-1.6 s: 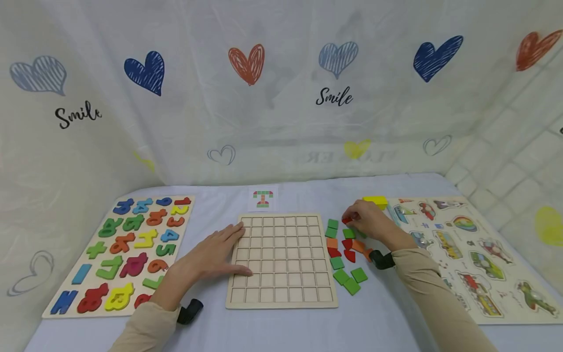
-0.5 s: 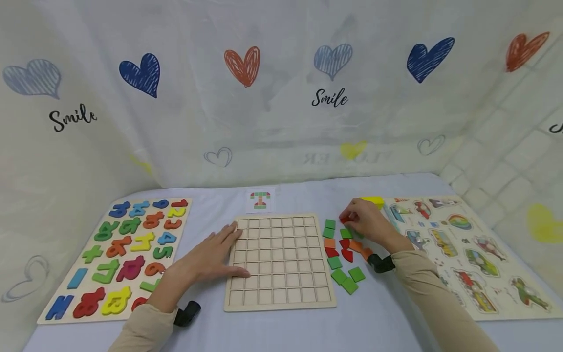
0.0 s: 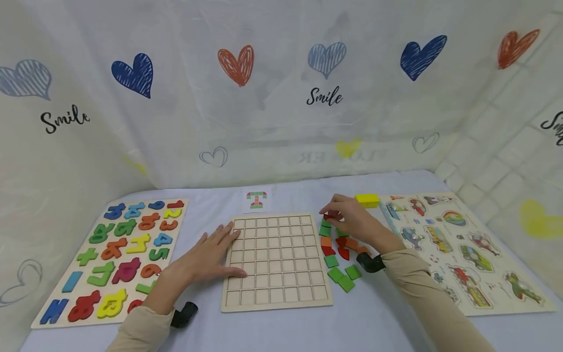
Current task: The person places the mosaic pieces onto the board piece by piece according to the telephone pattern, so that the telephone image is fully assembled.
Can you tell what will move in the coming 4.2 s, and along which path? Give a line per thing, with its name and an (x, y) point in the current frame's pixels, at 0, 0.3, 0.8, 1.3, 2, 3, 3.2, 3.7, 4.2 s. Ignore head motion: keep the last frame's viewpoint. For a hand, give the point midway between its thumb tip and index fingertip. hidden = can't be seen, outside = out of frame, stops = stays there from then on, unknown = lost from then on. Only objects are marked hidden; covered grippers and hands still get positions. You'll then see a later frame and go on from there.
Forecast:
red quarter-circle tile: (329, 216) (317, 218) (305, 223) (303, 225) (303, 225) (295, 227) stops
right hand: (333, 220) (319, 225) (308, 228) (309, 230) (307, 231) (300, 227) stops

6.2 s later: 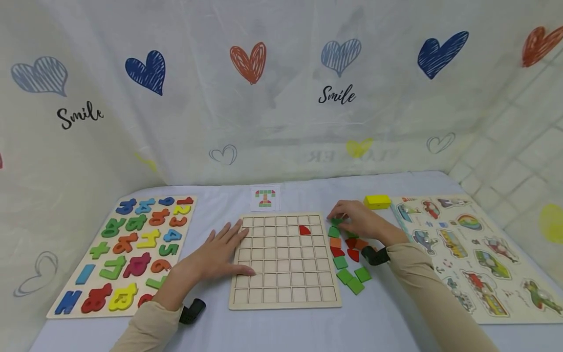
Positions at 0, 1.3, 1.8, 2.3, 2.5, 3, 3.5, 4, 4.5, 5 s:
green square tile: (336, 222) (339, 220) (340, 220) (324, 209) (308, 208) (294, 223) (293, 230) stops
right hand: (340, 224) (346, 223) (346, 222) (330, 210) (314, 210) (300, 223) (298, 228) stops

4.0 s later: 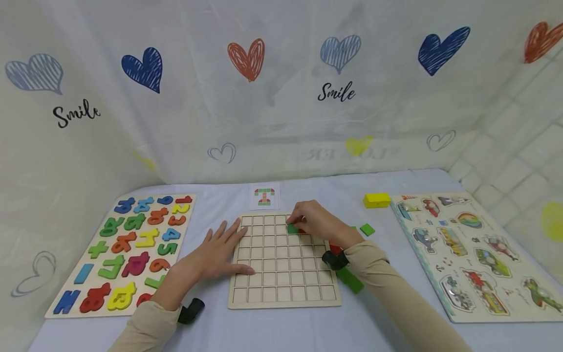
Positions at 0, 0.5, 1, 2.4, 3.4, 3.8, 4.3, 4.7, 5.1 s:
green square tile: hidden hidden hidden (334, 231) (335, 229) (336, 230) (335, 224) (307, 216) (286, 223)
right hand: (297, 228) (296, 227) (296, 229) (339, 233) (342, 231) (342, 232) (339, 226) (313, 218) (291, 224)

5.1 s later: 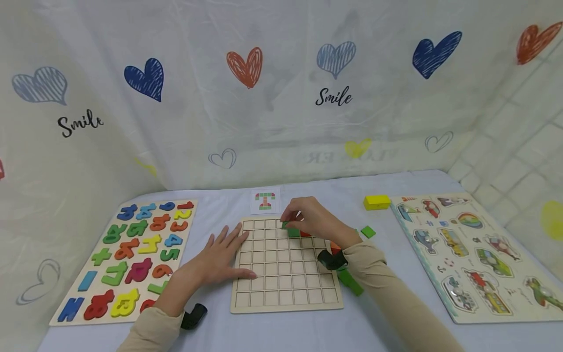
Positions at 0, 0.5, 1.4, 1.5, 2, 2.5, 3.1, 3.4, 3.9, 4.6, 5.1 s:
right hand: (292, 227) (287, 232) (285, 233) (285, 232) (286, 233) (286, 236) (334, 229) (341, 242) (343, 267) stops

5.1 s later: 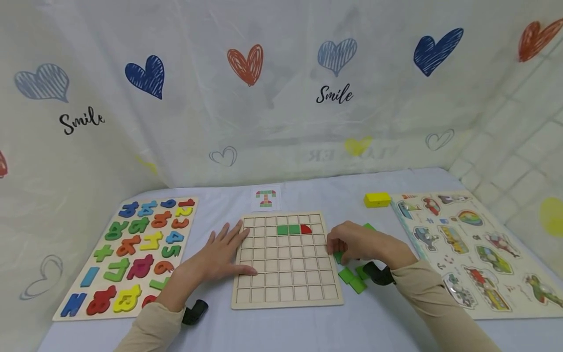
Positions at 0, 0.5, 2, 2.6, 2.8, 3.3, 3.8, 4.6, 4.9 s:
green square tile: (339, 257) (342, 257) (277, 225) (271, 230) stops
right hand: (343, 261) (346, 261) (282, 225) (275, 230) (275, 231) (275, 230) (275, 230) (275, 232) (291, 223)

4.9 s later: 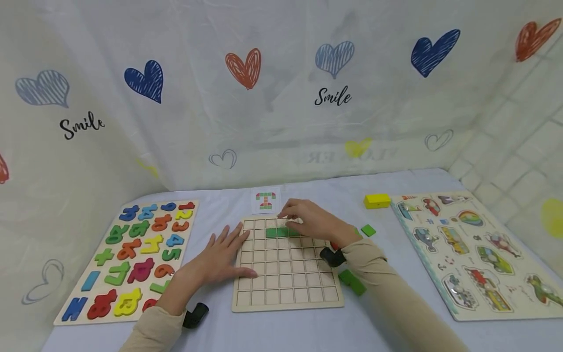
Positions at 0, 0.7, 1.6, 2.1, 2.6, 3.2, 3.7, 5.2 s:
red quarter-circle tile: hidden (337, 244) (336, 241) (336, 239) (336, 243) (338, 245) (339, 246) (290, 228)
right hand: (291, 225) (341, 243) (340, 245) (340, 243) (342, 247) (344, 250) (345, 251) (297, 232)

